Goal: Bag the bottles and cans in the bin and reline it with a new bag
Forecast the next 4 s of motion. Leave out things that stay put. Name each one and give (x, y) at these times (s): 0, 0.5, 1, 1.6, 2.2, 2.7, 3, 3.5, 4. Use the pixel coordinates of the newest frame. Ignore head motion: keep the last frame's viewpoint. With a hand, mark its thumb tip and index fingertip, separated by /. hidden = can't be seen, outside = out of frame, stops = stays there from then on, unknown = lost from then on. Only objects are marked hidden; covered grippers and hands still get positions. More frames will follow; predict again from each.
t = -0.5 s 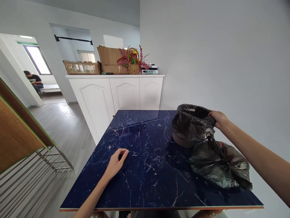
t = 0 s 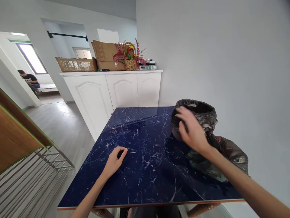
left hand: (127, 150)/(127, 152) (130, 143)/(129, 144) (132, 138)/(132, 143) (133, 138)/(132, 143) (128, 134)/(127, 140) (128, 135)/(127, 140) (130, 135)/(128, 140) stops
right hand: (180, 124)/(176, 115) (153, 143)/(149, 140) (153, 144)/(148, 141) stops

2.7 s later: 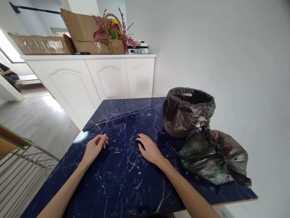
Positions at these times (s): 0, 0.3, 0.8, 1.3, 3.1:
tied full black garbage bag: (214, 156) (214, 156) (214, 156) (214, 156) (189, 161)
left hand: (107, 136)/(107, 141) (109, 136)/(109, 141) (111, 137)/(110, 141) (111, 137)/(110, 141) (117, 150)/(116, 153)
right hand: (140, 144)/(135, 140) (140, 145)/(135, 140) (140, 145)/(136, 141) (140, 145)/(136, 142) (215, 163)/(211, 149)

